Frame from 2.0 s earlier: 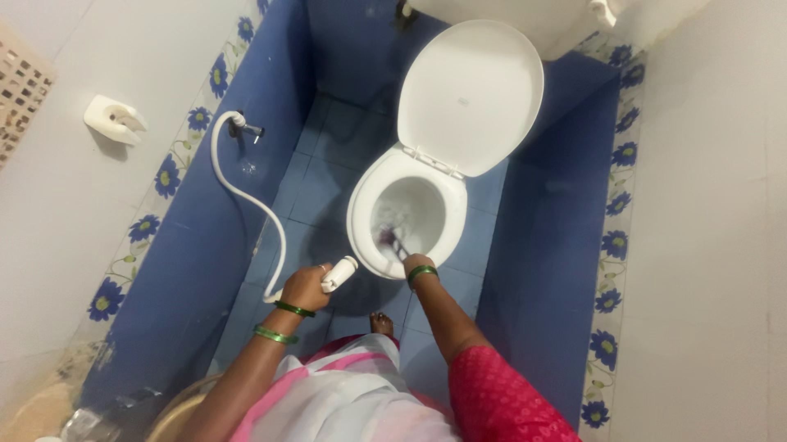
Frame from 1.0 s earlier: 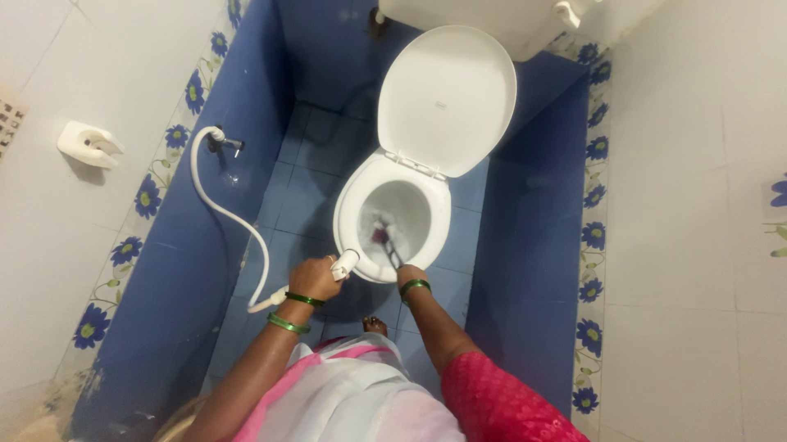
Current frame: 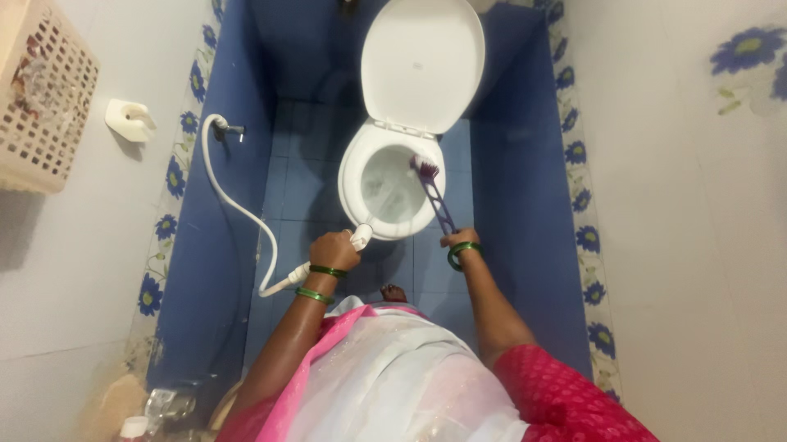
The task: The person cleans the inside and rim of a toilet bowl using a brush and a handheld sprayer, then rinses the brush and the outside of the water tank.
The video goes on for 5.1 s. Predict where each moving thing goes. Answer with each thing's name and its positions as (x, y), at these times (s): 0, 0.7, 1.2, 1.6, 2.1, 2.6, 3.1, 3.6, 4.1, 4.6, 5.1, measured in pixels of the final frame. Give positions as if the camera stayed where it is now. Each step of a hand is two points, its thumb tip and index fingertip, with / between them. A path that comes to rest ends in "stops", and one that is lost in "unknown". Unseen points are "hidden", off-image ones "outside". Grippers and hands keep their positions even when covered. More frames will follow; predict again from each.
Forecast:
purple toilet brush: (435, 200) (438, 190) (445, 171) (437, 159) (433, 167) (460, 172) (476, 188) (472, 214) (461, 216) (451, 198) (468, 178)
white handheld sprayer with hose: (358, 241) (361, 229) (376, 216) (371, 215) (361, 216) (395, 210) (422, 227) (412, 261) (360, 265) (351, 227) (397, 182)
left hand: (356, 247)/(350, 243) (360, 232)/(357, 227) (373, 224)/(370, 218) (367, 221)/(362, 218) (355, 223)/(354, 222) (395, 214)/(386, 213) (414, 231)/(411, 229) (404, 270)/(401, 264) (354, 271)/(352, 267) (346, 235)/(343, 229) (398, 185)/(389, 183)
right hand: (441, 244)/(449, 239) (448, 214)/(457, 216) (456, 193)/(458, 195) (449, 191)/(437, 190) (452, 197)/(441, 198) (473, 201)/(461, 202) (486, 217)/(476, 217) (480, 243)/(471, 242) (470, 247)/(463, 247) (464, 228)/(455, 228) (478, 205)/(467, 205)

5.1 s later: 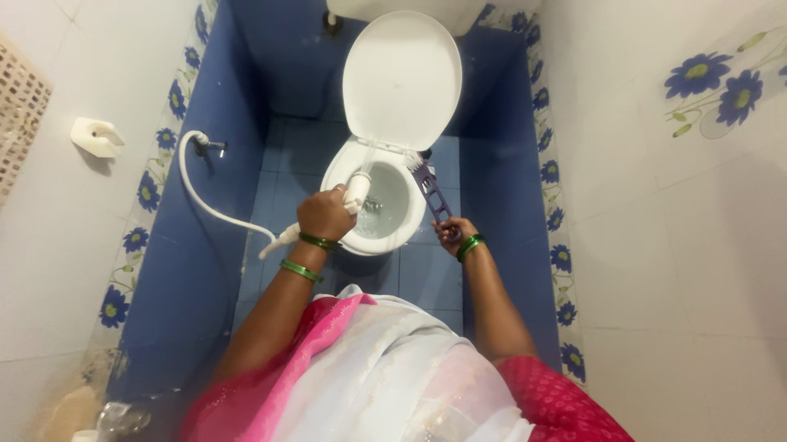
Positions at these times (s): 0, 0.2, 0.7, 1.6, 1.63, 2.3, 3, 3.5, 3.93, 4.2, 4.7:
purple toilet brush: (434, 196) (436, 194) (436, 186) (432, 193) (432, 194) (436, 199) (421, 185) (425, 191) (432, 186) (403, 178) (395, 169)
white handheld sprayer with hose: (353, 198) (370, 193) (352, 172) (369, 205) (369, 205) (362, 231) (351, 229) (353, 224) (354, 212) (356, 212) (345, 221)
left hand: (354, 201)/(345, 199) (369, 198)/(360, 195) (351, 181)/(343, 175) (367, 210)/(358, 208) (367, 212)/(359, 209) (360, 242)/(353, 232) (348, 235)/(343, 227) (349, 231)/(345, 225) (351, 220)/(346, 213) (353, 220)/(348, 213) (342, 227)/(338, 224)
right hand: (443, 223)/(433, 223) (444, 219)/(434, 220) (445, 208)/(434, 209) (435, 213)/(429, 213) (434, 214)/(429, 214) (428, 227)/(427, 229) (418, 214)/(417, 223) (432, 231)/(438, 243) (448, 222)/(463, 217) (434, 210)/(442, 200) (408, 207)/(423, 201)

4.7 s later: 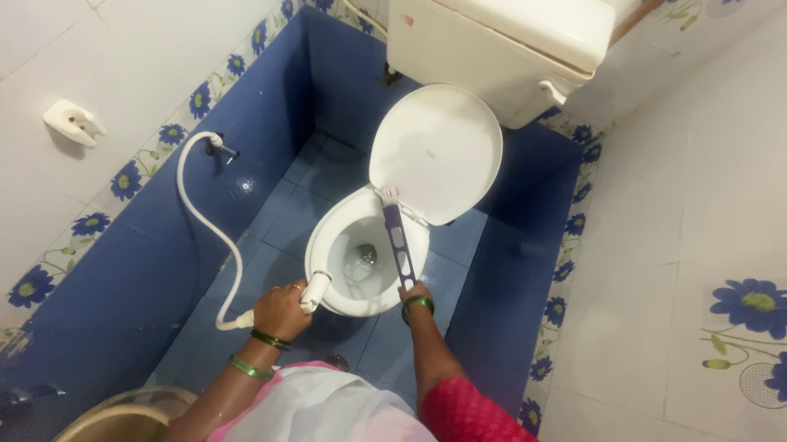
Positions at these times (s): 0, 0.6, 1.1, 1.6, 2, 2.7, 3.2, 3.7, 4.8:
purple toilet brush: (398, 239) (394, 226) (466, 221) (403, 195) (465, 163) (467, 201) (443, 204) (433, 215) (427, 155)
white handheld sprayer with hose: (312, 295) (332, 266) (335, 262) (321, 262) (330, 262) (326, 261) (329, 269) (343, 284) (315, 282)
left hand: (307, 300)/(303, 295) (323, 274)/(325, 261) (330, 271)/(327, 261) (317, 271)/(313, 254) (326, 271)/(323, 258) (322, 271)/(317, 255) (325, 280)/(321, 264) (338, 290)/(336, 280) (313, 290)/(309, 283)
right hand: (397, 286)/(416, 282) (399, 274)/(417, 270) (447, 276)/(468, 281) (426, 242)/(431, 233) (455, 230)/(475, 231) (440, 260)/(461, 262) (434, 264)/(449, 262) (436, 272)/(452, 267) (418, 212)/(437, 207)

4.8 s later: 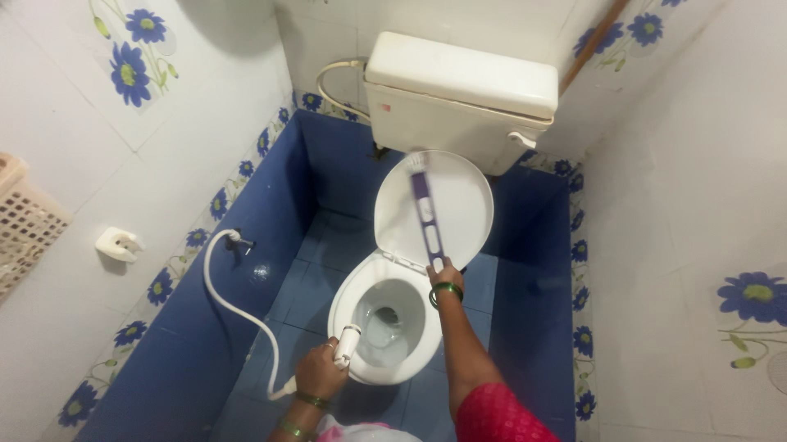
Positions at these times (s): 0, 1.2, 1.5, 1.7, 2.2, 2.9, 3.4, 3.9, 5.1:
purple toilet brush: (427, 212) (379, 300) (364, 312) (350, 340) (356, 377) (485, 405) (451, 387) (443, 346) (381, 297)
white handheld sprayer with hose: (344, 349) (313, 362) (299, 371) (296, 370) (290, 401) (294, 406) (320, 390) (341, 383) (316, 377)
left hand: (343, 356)/(338, 350) (311, 371)/(305, 359) (295, 379)/(291, 368) (294, 379)/(288, 369) (289, 411)/(283, 398) (292, 414)/(288, 398) (319, 397)/(314, 387) (339, 390)/(333, 383) (313, 384)/(310, 367)
right hand: (428, 266)/(445, 258) (397, 343)/(410, 331) (383, 354)/(397, 343) (383, 375)/(393, 361) (387, 430)/(395, 410) outside (444, 427)/(460, 432) (442, 397)/(460, 386) (393, 345)/(406, 333)

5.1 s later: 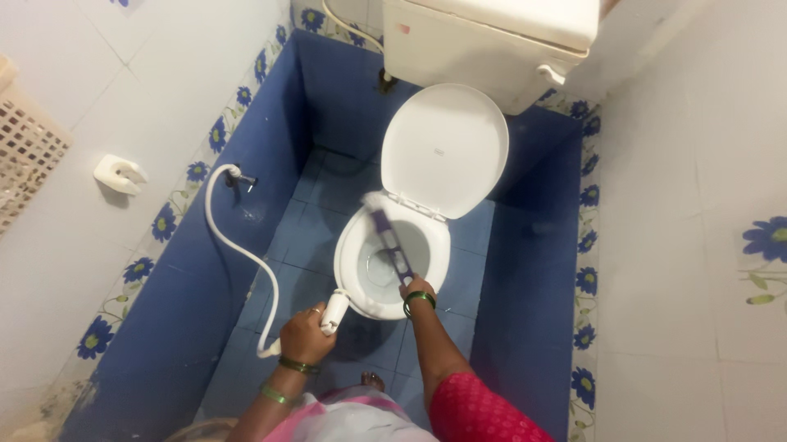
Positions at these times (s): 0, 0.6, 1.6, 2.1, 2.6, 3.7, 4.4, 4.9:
purple toilet brush: (390, 239) (388, 225) (375, 265) (393, 329) (422, 345) (459, 303) (443, 262) (461, 249)
white handheld sprayer with hose: (332, 316) (309, 318) (313, 325) (330, 326) (342, 342) (368, 334) (388, 309) (368, 300)
left hand: (329, 323)/(325, 306) (307, 327)/(299, 310) (310, 333)/(304, 321) (327, 334)/(322, 324) (341, 349)/(335, 340) (362, 339)/(361, 331) (380, 319)/(377, 310) (364, 306)/(361, 298)
right hand: (401, 287)/(413, 276) (395, 266)/(403, 261) (394, 310)/(407, 296) (429, 371)/(434, 345) (453, 399)/(465, 373) (460, 356)/(479, 344) (437, 309)/(453, 302) (458, 301)/(477, 291)

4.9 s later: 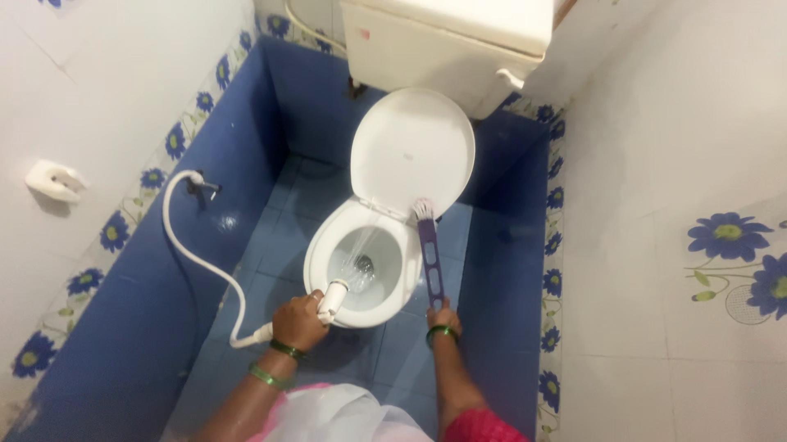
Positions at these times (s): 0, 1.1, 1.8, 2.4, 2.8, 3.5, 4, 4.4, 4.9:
purple toilet brush: (430, 254) (413, 241) (417, 232) (403, 262) (400, 261) (371, 252) (337, 267) (325, 313) (373, 357)
white handheld sprayer with hose: (330, 304) (321, 301) (344, 319) (316, 310) (311, 316) (285, 319) (272, 330) (271, 336) (280, 356)
left hand: (325, 311)/(322, 303) (317, 311)/(313, 292) (337, 328)/(336, 318) (312, 319)/(309, 306) (307, 321)/(304, 309) (282, 327)/(278, 307) (269, 341)/(264, 320) (268, 344)/(264, 321) (276, 360)/(275, 351)
right hand: (428, 307)/(447, 296) (428, 286)/(442, 273) (423, 284)/(438, 272) (389, 302)/(405, 301) (383, 302)/(399, 302) (374, 299)/(386, 289) (355, 316)/(367, 300) (356, 363)/(364, 342) (389, 418)/(405, 394)

